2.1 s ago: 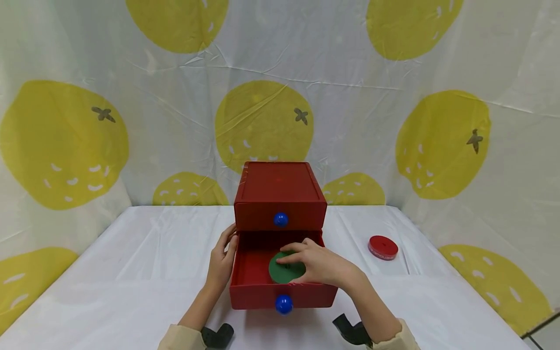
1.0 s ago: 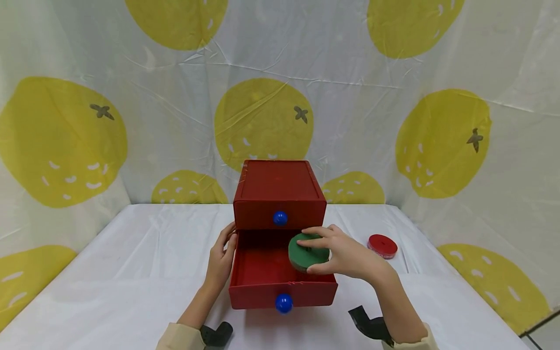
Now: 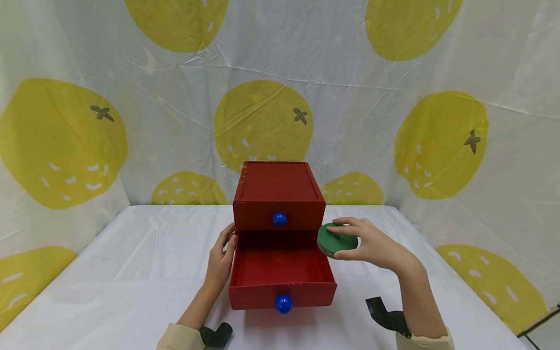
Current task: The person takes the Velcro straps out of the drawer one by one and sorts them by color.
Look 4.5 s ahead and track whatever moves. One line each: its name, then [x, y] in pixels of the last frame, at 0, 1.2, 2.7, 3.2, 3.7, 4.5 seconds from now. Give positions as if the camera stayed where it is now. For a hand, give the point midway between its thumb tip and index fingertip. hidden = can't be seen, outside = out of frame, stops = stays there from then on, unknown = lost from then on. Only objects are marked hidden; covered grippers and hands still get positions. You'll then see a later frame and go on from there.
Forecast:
green Velcro strap roll: [337, 240] [364, 239] [384, 266] [388, 267] [393, 267] [397, 268]
right hand: [337, 244] [364, 239] [384, 262] [388, 263] [392, 264] [396, 266]

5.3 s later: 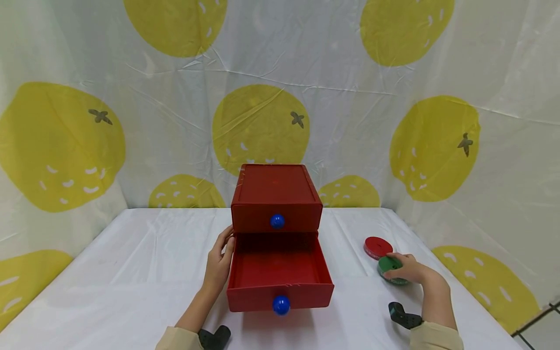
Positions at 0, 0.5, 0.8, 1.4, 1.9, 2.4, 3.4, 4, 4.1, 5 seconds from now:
right hand: [392, 266] [393, 255] [394, 245] [395, 222] [387, 212] [378, 208] [354, 211] [333, 222] [329, 224] [295, 263]

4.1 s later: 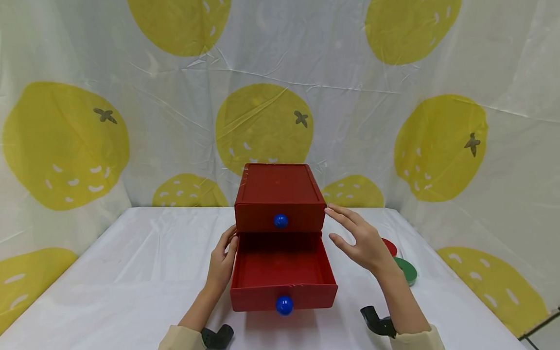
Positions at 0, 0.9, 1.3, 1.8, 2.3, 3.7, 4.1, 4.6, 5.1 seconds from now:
red drawer with blue knob: [283, 291] [283, 291] [283, 290] [282, 288] [281, 284] [280, 261] [279, 256] [279, 250] [279, 247]
right hand: [333, 224] [299, 264] [290, 281] [288, 283] [287, 281] [286, 261] [288, 255] stops

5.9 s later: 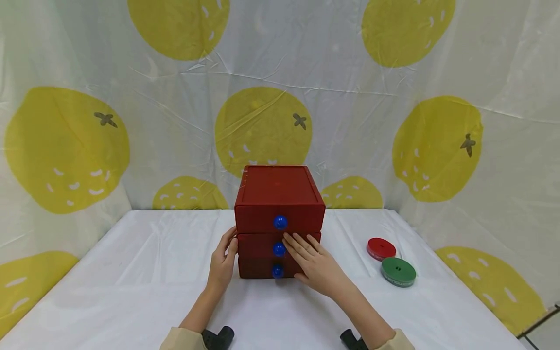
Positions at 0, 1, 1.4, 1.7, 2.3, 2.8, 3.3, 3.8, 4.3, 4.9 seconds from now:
right hand: [295, 261] [295, 261] [291, 257] [287, 257] [279, 272] [279, 280] [285, 285] [284, 287] [284, 285] [280, 290]

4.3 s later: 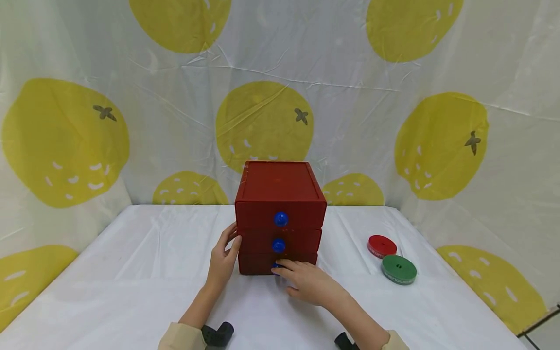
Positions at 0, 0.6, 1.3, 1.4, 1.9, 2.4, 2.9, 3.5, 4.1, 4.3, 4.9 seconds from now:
red drawer with blue knob: [278, 264] [278, 270] [279, 279] [279, 280] [279, 284] [280, 288] [280, 290] [281, 296] [281, 301] [281, 302] [281, 307]
right hand: [284, 282] [281, 287] [281, 298] [281, 298] [283, 303] [284, 308] [284, 311] [279, 325] [277, 335] [277, 335] [277, 345]

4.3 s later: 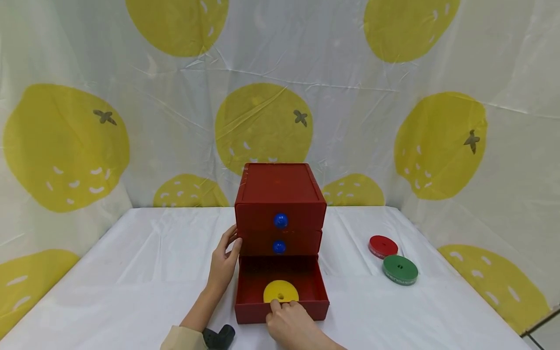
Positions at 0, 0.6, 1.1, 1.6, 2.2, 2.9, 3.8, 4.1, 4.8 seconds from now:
red drawer with blue knob: [282, 304] [282, 309] [281, 310] [282, 315] stops
yellow Velcro strap roll: [281, 293] [281, 293] [281, 293] [281, 293] [281, 293] [281, 293] [281, 293] [278, 305] [280, 301]
right hand: [278, 337] [278, 347] [279, 345] [277, 348] [275, 343] [269, 308] [280, 310] [282, 311] [281, 304]

